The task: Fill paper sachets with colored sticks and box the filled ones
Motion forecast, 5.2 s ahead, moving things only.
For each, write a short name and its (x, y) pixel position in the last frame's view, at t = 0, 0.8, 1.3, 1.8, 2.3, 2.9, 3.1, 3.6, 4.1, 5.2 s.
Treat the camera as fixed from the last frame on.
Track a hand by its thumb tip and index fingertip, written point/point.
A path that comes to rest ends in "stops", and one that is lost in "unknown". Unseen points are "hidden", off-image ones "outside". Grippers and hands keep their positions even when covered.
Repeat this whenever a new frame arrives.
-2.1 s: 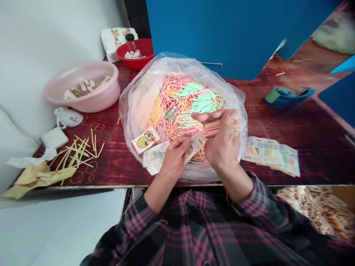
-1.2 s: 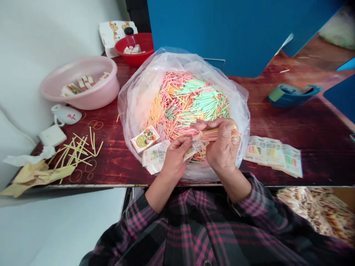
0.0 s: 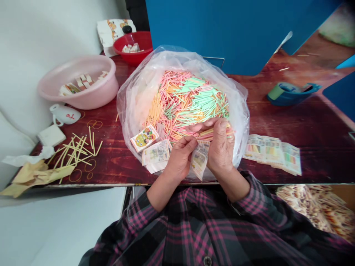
printed paper sachet: (200, 157) (196, 154) (196, 152) (193, 148) (190, 146) (195, 139) (221, 140) hidden hidden hidden
printed paper sachet: hidden hidden hidden hidden hidden hidden hidden (167, 153) (166, 154) (185, 162)
bunch of colored sticks: (209, 134) (210, 137) (207, 142) (194, 148) hidden hidden hidden hidden hidden hidden
left hand: (200, 140)/(195, 142) (195, 138)/(194, 141) (195, 137)/(194, 140) (191, 131)/(189, 136) (188, 130)/(185, 134) (199, 145)/(195, 145) (187, 146)/(186, 136) (163, 154)/(163, 151) (161, 148)/(161, 151) (181, 158)/(181, 163)
right hand: (221, 119)/(207, 127) (224, 120)/(209, 126) (217, 130)/(204, 134) (197, 133)/(195, 116) (194, 139)/(192, 132) (195, 142)/(193, 142) (226, 138)/(222, 137) (264, 140)/(263, 128) (189, 148)/(184, 148) (185, 149)/(196, 162)

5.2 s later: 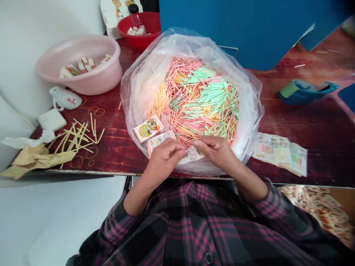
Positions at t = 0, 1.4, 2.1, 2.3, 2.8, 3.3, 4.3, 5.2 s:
printed paper sachet: (190, 154) (183, 144) (188, 134) (185, 133) (188, 132) stops
bunch of colored sticks: hidden hidden (200, 122) (200, 127) (223, 116) (204, 125) (205, 127) (232, 119)
left hand: (187, 151)/(186, 156) (180, 142)/(178, 145) (185, 134)/(186, 135) (180, 132)/(181, 132) (183, 133)/(184, 134) (187, 132)/(187, 130) (185, 130)/(184, 131) (185, 130)/(183, 132)
right hand: (192, 141)/(201, 156) (188, 125)/(192, 132) (194, 124)/(196, 131) (193, 128)/(197, 136) (225, 104)/(211, 113) (197, 123)/(192, 126) (195, 130)/(193, 127) (221, 110)/(206, 118)

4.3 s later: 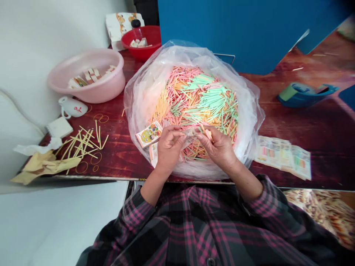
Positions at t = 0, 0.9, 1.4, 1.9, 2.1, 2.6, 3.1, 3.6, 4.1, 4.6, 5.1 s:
printed paper sachet: (190, 136) (189, 138) (196, 144) (196, 145) (196, 145) (194, 147) (195, 133) (202, 127) (191, 121) (242, 138) hidden
bunch of colored sticks: (205, 132) (231, 124) (228, 119) (215, 132) (212, 131) (201, 129) hidden hidden hidden hidden hidden
left hand: (186, 135)/(185, 136) (185, 135)/(184, 137) (196, 138)/(192, 141) (196, 139)/(192, 142) (198, 139)/(193, 144) (197, 134)/(193, 136) (194, 128)/(192, 129) (201, 137)/(199, 131) (190, 126)/(186, 127) (198, 143)/(198, 139) (170, 148)/(169, 145)
right hand: (195, 136)/(194, 132) (219, 116)/(206, 123) (230, 105)/(209, 117) (217, 122)/(200, 129) (200, 125)/(188, 132) (187, 125)/(181, 130) (205, 123)/(201, 118) (201, 127)/(202, 129) (190, 142)/(188, 141) (242, 138)/(238, 135) (287, 141)/(290, 130)

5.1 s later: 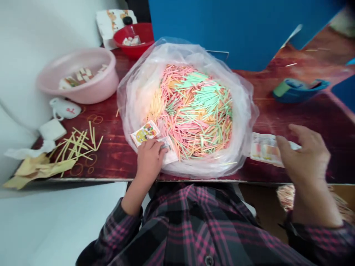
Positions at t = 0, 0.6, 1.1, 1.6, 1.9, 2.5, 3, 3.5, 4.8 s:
printed paper sachet: (168, 150) (177, 144) (188, 160) (185, 158) (192, 155) (197, 156) (195, 153) (195, 146) (200, 142)
left hand: (164, 147)/(164, 145) (175, 150)/(178, 148) (185, 165)/(187, 154) (182, 160)/(181, 164) (187, 157)/(186, 159) (188, 159)/(191, 159) (188, 158)/(189, 159) (188, 148)/(189, 150) (193, 138)/(193, 143)
right hand: (278, 137)/(281, 127) (176, 144)/(182, 154) (191, 161)/(191, 165) (202, 143)/(201, 148) (207, 138)/(205, 137) (194, 138)/(203, 140) (196, 138)/(197, 138) (194, 133)/(196, 137) (186, 137)/(189, 140)

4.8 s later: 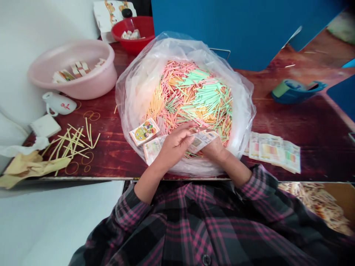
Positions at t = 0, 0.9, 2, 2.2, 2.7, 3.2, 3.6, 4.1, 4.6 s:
printed paper sachet: (201, 140) (190, 141) (190, 137) (189, 136) (193, 138) (196, 140) (194, 141) (189, 132) (197, 135)
bunch of colored sticks: (201, 129) (207, 132) (215, 132) (203, 139) (236, 117) (217, 126) (204, 136) hidden hidden
left hand: (195, 136)/(195, 142) (186, 139)/(186, 128) (185, 131)/(184, 135) (186, 133)/(186, 136) (187, 133)/(187, 137) (191, 134)/(192, 138) (190, 133)/(190, 138) (182, 129)/(183, 131) (192, 140)/(189, 127)
right hand: (186, 135)/(190, 138) (190, 134)/(198, 141) (199, 133)/(195, 135) (189, 141)/(191, 144) (255, 94)/(212, 103) (228, 103)/(210, 115) (197, 120)/(195, 113) (193, 130)/(192, 131) (199, 132)/(197, 137)

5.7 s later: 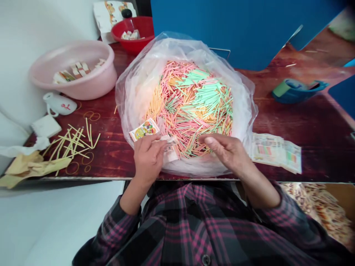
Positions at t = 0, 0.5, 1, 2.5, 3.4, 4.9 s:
printed paper sachet: (169, 146) (186, 151) (182, 160) (168, 149) (175, 132) (195, 140)
bunch of colored sticks: hidden hidden hidden (190, 125) (195, 120) (220, 117)
left hand: (166, 145)/(168, 145) (185, 149)/(180, 132) (181, 154)/(181, 155) (163, 143)/(163, 148) (173, 129)/(170, 135) (193, 137)/(188, 136)
right hand: (204, 140)/(200, 144) (192, 147)/(189, 145) (182, 147)/(195, 160) (185, 127)/(186, 133) (191, 120)/(189, 129) (215, 103)/(210, 123)

